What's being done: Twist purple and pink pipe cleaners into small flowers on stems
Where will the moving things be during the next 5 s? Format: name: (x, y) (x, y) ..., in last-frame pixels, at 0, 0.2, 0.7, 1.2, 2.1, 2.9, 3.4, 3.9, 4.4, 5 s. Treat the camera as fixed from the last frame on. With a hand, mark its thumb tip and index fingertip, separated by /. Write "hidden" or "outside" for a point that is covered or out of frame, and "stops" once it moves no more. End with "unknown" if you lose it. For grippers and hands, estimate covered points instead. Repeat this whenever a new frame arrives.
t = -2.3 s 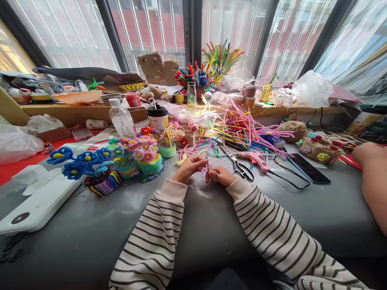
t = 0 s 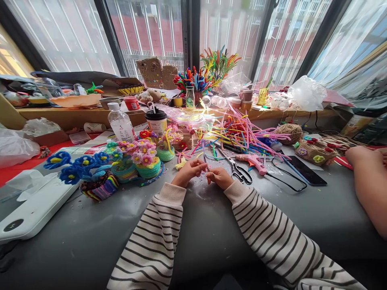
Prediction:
purple pipe cleaner flower: (203, 145) (203, 145) (205, 144) (206, 140) (207, 142) (203, 141) (209, 141) (214, 140) (210, 143) (207, 142)

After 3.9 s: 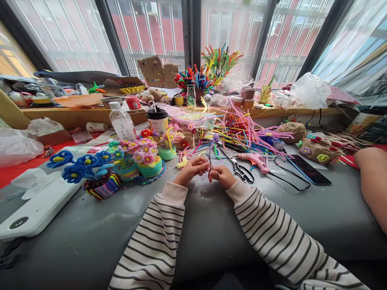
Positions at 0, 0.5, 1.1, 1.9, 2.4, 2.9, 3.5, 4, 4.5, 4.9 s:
purple pipe cleaner flower: (215, 139) (211, 142) (208, 141) (213, 144) (211, 140) (205, 145) (206, 142) (203, 146) (213, 146) (210, 142)

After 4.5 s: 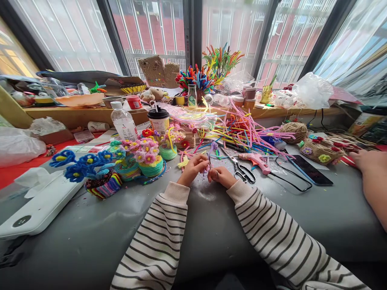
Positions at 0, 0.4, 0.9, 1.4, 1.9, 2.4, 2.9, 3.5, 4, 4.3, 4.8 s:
purple pipe cleaner flower: (214, 146) (211, 142) (212, 141) (215, 139) (215, 142) (208, 139) (206, 139) (202, 140) stops

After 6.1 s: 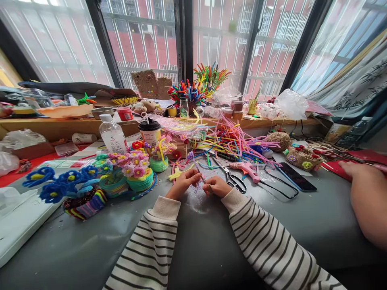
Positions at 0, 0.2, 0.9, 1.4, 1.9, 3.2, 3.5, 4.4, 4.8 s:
purple pipe cleaner flower: (190, 156) (189, 156) (194, 152) (197, 153) (200, 156) (196, 158) (193, 156) (199, 160) (194, 158)
left hand: (202, 175)/(197, 180) (201, 173)/(196, 178) (200, 172)/(199, 171) (199, 172)/(197, 173) (199, 176)/(197, 178) (202, 174)/(197, 181) (200, 173)/(196, 180) stops

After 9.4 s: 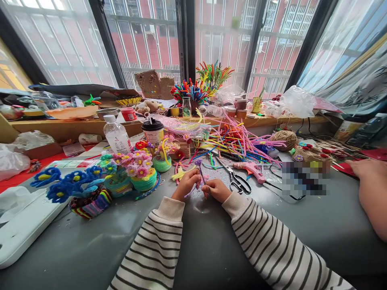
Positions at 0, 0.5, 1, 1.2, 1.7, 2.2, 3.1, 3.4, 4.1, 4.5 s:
purple pipe cleaner flower: (198, 163) (196, 162) (198, 163) (198, 162) (197, 160) (187, 163) (194, 161) (195, 160) (190, 162) (188, 160)
thin dark green flower stem: (203, 176) (202, 175) (203, 176) (203, 175) (205, 173) (207, 172) (209, 171) (211, 169) (209, 171) (208, 173)
left hand: (201, 176)/(198, 182) (200, 176)/(198, 181) (201, 176)/(198, 181) (201, 175)/(198, 181) (199, 173)/(196, 179) (196, 169)/(195, 174) (201, 169)/(202, 170) (199, 169)/(200, 171) (194, 167)/(195, 166) (192, 165)/(192, 165)
right hand: (201, 187)/(206, 198) (199, 188)/(208, 196) (199, 186)/(207, 197) (199, 186)/(209, 195) (200, 182)/(209, 194) (203, 178)/(208, 193) (200, 181)/(199, 185) (202, 180)/(200, 183) (201, 184)/(200, 189) (201, 187)/(201, 190)

